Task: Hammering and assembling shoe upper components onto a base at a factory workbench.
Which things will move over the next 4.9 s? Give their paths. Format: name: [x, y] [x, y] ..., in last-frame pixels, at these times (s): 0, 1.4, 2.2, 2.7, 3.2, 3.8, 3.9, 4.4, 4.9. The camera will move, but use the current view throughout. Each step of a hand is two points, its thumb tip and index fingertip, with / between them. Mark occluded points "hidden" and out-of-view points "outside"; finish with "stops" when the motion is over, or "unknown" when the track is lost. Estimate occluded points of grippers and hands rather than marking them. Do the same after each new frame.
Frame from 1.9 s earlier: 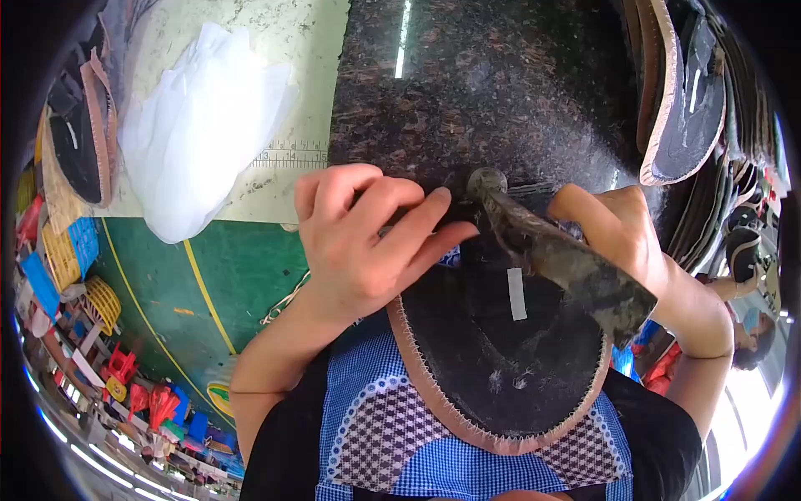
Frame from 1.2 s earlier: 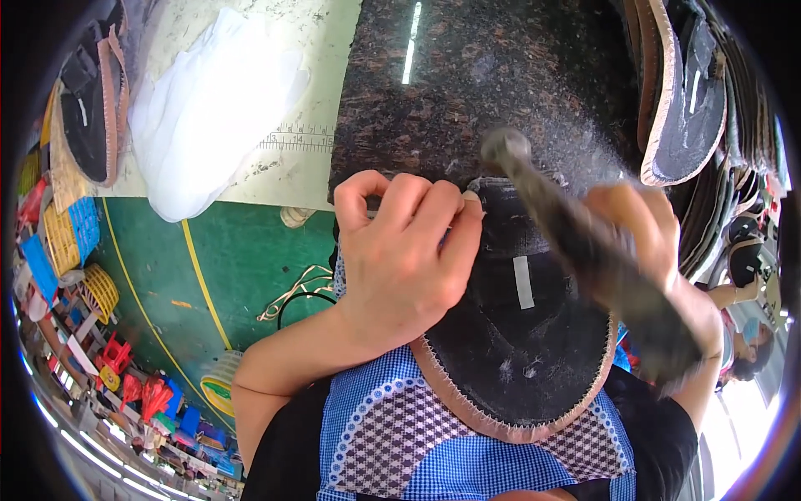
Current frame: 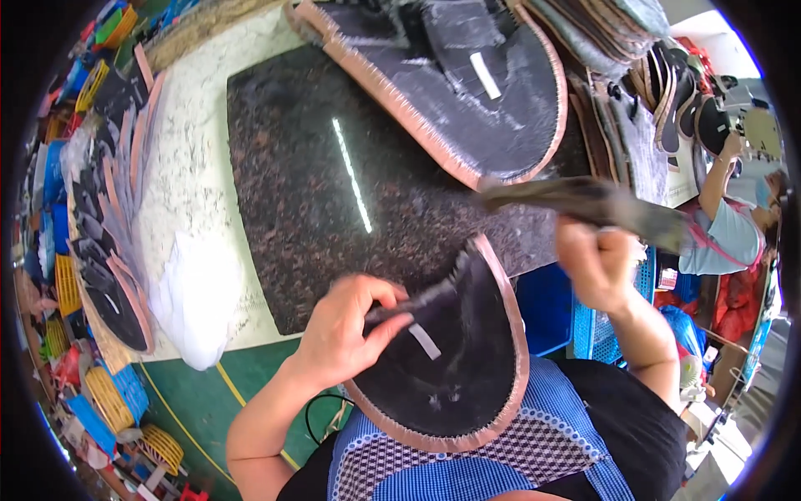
metal cobbler's hammer: [588, 207] [189, 139] [118, 144] [440, 214] [526, 265] [464, 321] [466, 322] [471, 279] [470, 278]
black shoe upper with pink trim: [441, 351] [480, 119] stops
black shoe upper with pink trim: [115, 307] [127, 316] [200, 456] [380, 381] [420, 357] [406, 349] [408, 352] stops
left hand: [404, 327]/[388, 301] [103, 301]/[97, 300] outside [313, 320]/[329, 269] [380, 256]/[384, 242] [379, 238]/[381, 229] [378, 262]/[388, 242] [364, 273]/[377, 260] [367, 276]/[373, 260]
right hand: [557, 229]/[552, 238] [204, 207]/[211, 178] [109, 184]/[121, 160] [443, 307]/[421, 258] [504, 294]/[509, 283] [471, 324]/[461, 299] [470, 325]/[461, 300] [463, 289]/[465, 263] [450, 288]/[459, 268]

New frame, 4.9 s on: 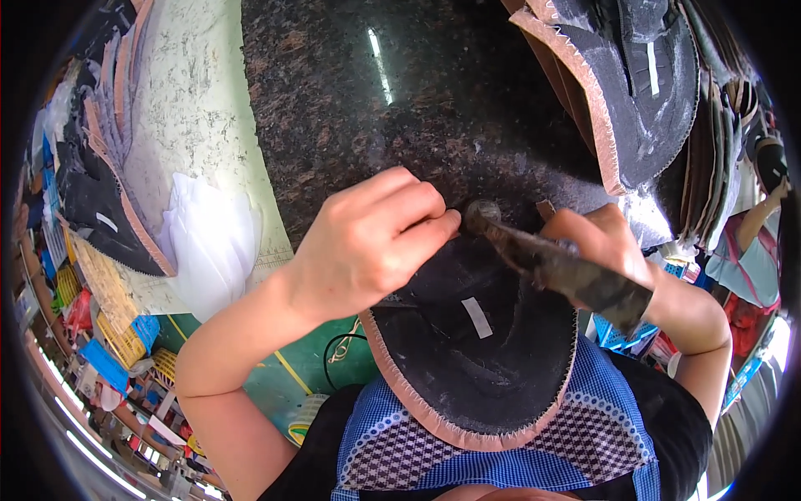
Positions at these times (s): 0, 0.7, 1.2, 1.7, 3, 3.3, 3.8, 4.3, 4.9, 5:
metal cobbler's hammer: [561, 266] [547, 281] [569, 247] [531, 283] [535, 217] [541, 251] [533, 259] [517, 286] [502, 277] [502, 279]
black shoe upper with pink trim: [476, 332] [476, 335] [478, 337] [473, 342] [461, 341] [463, 341] [464, 344] [461, 347] stops
left hand: [430, 236]/[445, 221] [429, 243]/[437, 224] [435, 265]/[445, 240] [419, 254]/[423, 244] [403, 255]/[411, 240] [397, 275]/[400, 263] [402, 281]/[400, 265] [401, 278]/[392, 260] stops
right hand: [535, 271]/[550, 250] [533, 265]/[546, 246] [539, 253]/[547, 235] [539, 272]/[540, 256] [517, 252]/[514, 232] [513, 265]/[512, 231] [505, 278]/[500, 247] [494, 287]/[486, 262] [486, 289]/[487, 261] [485, 290]/[486, 259]

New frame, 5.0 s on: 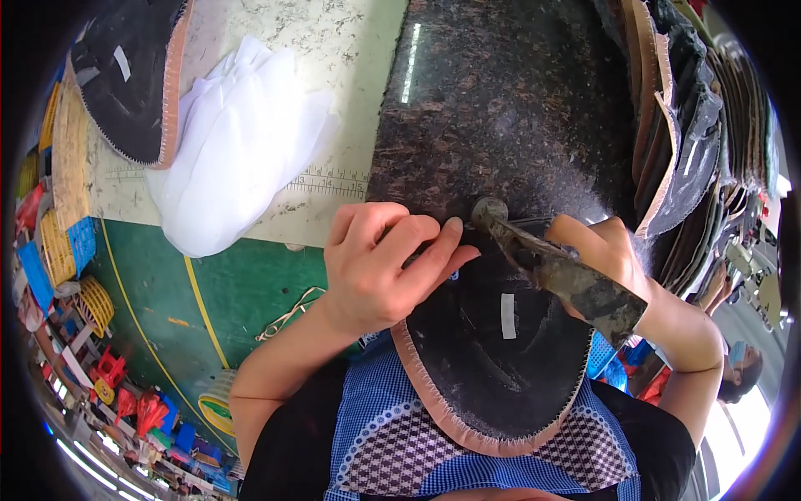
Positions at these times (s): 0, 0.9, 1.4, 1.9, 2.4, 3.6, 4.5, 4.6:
metal cobbler's hammer: [561, 271] [549, 262] [740, 336] [683, 210] [716, 211] outside [624, 320] [575, 312]
black shoe upper with pink trim: [496, 336] [496, 328] [630, 308] [690, 186] [680, 198] stops
black shoe upper with pink trim: [128, 73] [128, 73] [128, 73] [128, 73] [127, 78] outside [482, 325] [479, 328]
left hand: [448, 250]/[458, 227] [454, 246]/[445, 208] [678, 242]/[712, 162] [697, 152]/[750, 122] [106, 60]/[100, 42] unknown
right hand: [540, 279]/[552, 250] [539, 274]/[546, 249] [730, 333]/[710, 337] [677, 225]/[666, 241] [710, 227]/[690, 250] outside/[236, 17] [600, 327]/[607, 304] [567, 325]/[579, 297]

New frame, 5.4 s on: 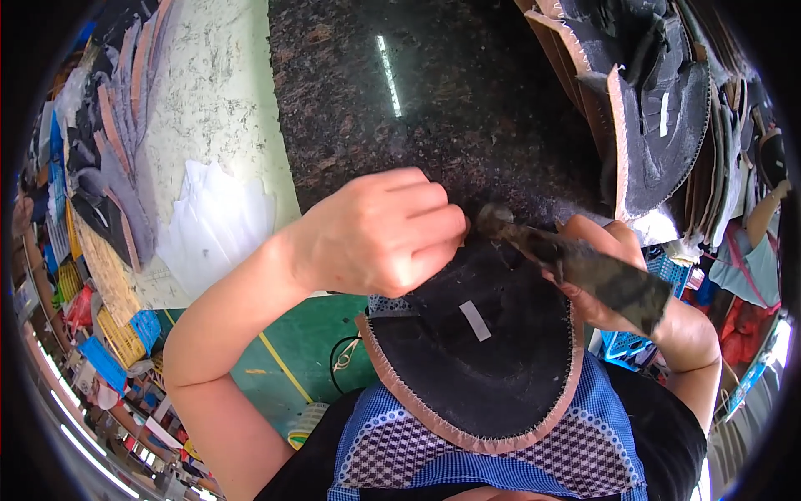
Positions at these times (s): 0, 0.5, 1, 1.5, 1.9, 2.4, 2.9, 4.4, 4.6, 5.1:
metal cobbler's hammer: [578, 263] [576, 274] [575, 302] [583, 265] [589, 269] [564, 228] [552, 230] [518, 274] [520, 263] [520, 261]
left hand: [435, 239]/[448, 227] [433, 255]/[448, 239] [434, 267]/[448, 245] [434, 260]/[446, 242] [422, 270]/[439, 251] [420, 256]/[433, 237] [411, 260]/[420, 244] [414, 278]/[387, 262] [409, 264]/[390, 259] [400, 276]/[391, 257]
right hand: [539, 290]/[549, 262] [536, 299]/[554, 266] [528, 308]/[552, 271] [531, 300]/[554, 263] [531, 292]/[538, 260] [542, 265]/[542, 242] [530, 269]/[531, 246] [507, 296]/[505, 275] [513, 291]/[510, 281] [494, 286]/[509, 281]

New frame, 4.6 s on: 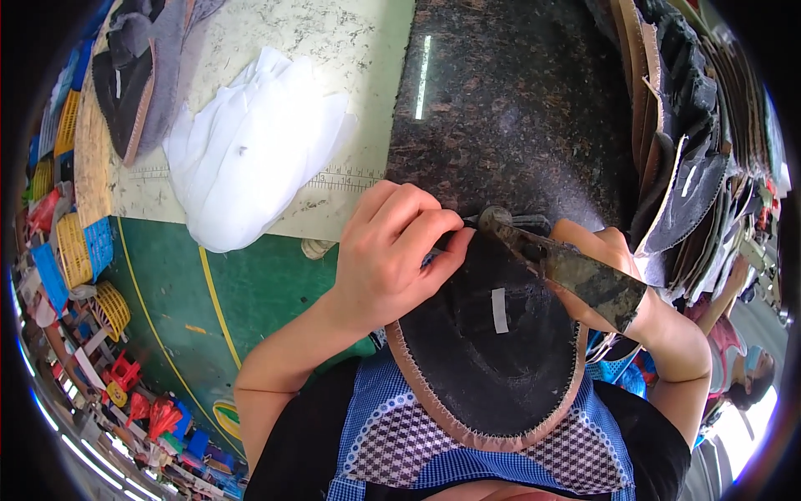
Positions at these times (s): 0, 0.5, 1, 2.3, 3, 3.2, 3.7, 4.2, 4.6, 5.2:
metal cobbler's hammer: [563, 263] [565, 260] [568, 258] [580, 235] [689, 229] [721, 303] [706, 309] [674, 261] [669, 222] outside
black shoe upper with pink trim: [491, 331] [488, 329] [493, 328] [499, 329] [500, 308] [525, 318] [660, 188] [688, 214] stops
black shoe upper with pink trim: [123, 90] [123, 90] [123, 90] [123, 90] [123, 90] [123, 90] [123, 90] [123, 90] [141, 76] [117, 151]
left hand: [458, 240]/[454, 226] [449, 248]/[459, 223] [454, 244]/[464, 223] [459, 248]/[463, 237] [473, 255]/[482, 224] [534, 278]/[568, 226] [675, 148]/[715, 104] [477, 100]/[522, 67] [129, 47]/[133, 13] [80, 165]/[76, 151]
right hand: [549, 287]/[552, 276] [539, 277]/[550, 276] [540, 282]/[553, 258] [535, 272]/[551, 265] [668, 242]/[642, 263] [709, 310]/[689, 316] [697, 308]/[682, 314] [661, 277]/[649, 281] [648, 239]/[641, 245] [140, 20]/[169, 19]

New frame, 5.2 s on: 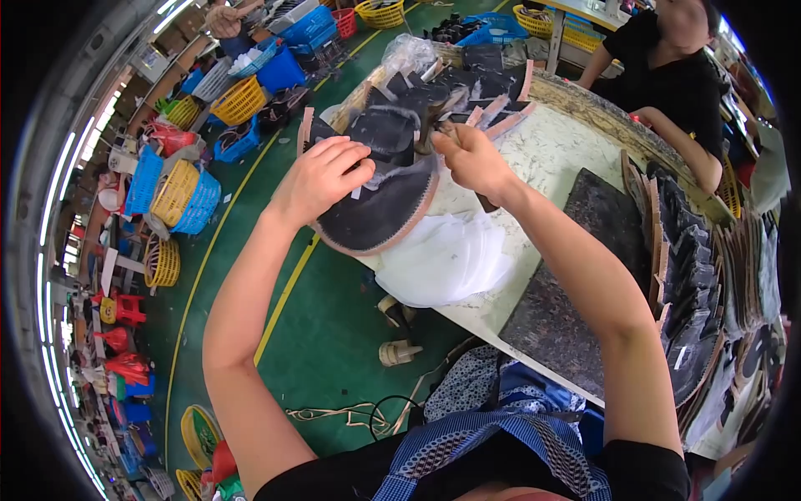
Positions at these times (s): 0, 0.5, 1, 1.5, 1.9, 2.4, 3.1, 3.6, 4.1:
metal cobbler's hammer: [443, 128] [452, 131] [473, 97] [642, 261] [638, 413] [649, 443] [593, 391] [597, 378] [598, 380]
black shoe upper with pink trim: [373, 194] [373, 235] [331, 350] [510, 348] [543, 430] [537, 412] [537, 411] stops
left hand: [349, 176]/[359, 168] [316, 210]/[325, 202] [245, 373]/[238, 366] [457, 240]/[449, 212] [572, 351]/[583, 347] [570, 342]/[574, 335] [556, 342]/[568, 339] [567, 343]/[571, 336] [567, 342]/[573, 335]
right hand: [436, 139]/[444, 152] [423, 154]/[445, 142] [451, 121]/[470, 107] [638, 280]/[552, 284] [605, 439]/[608, 412] [615, 435]/[627, 426] [585, 404]/[595, 383] [583, 389]/[590, 375] [585, 385]/[593, 375]

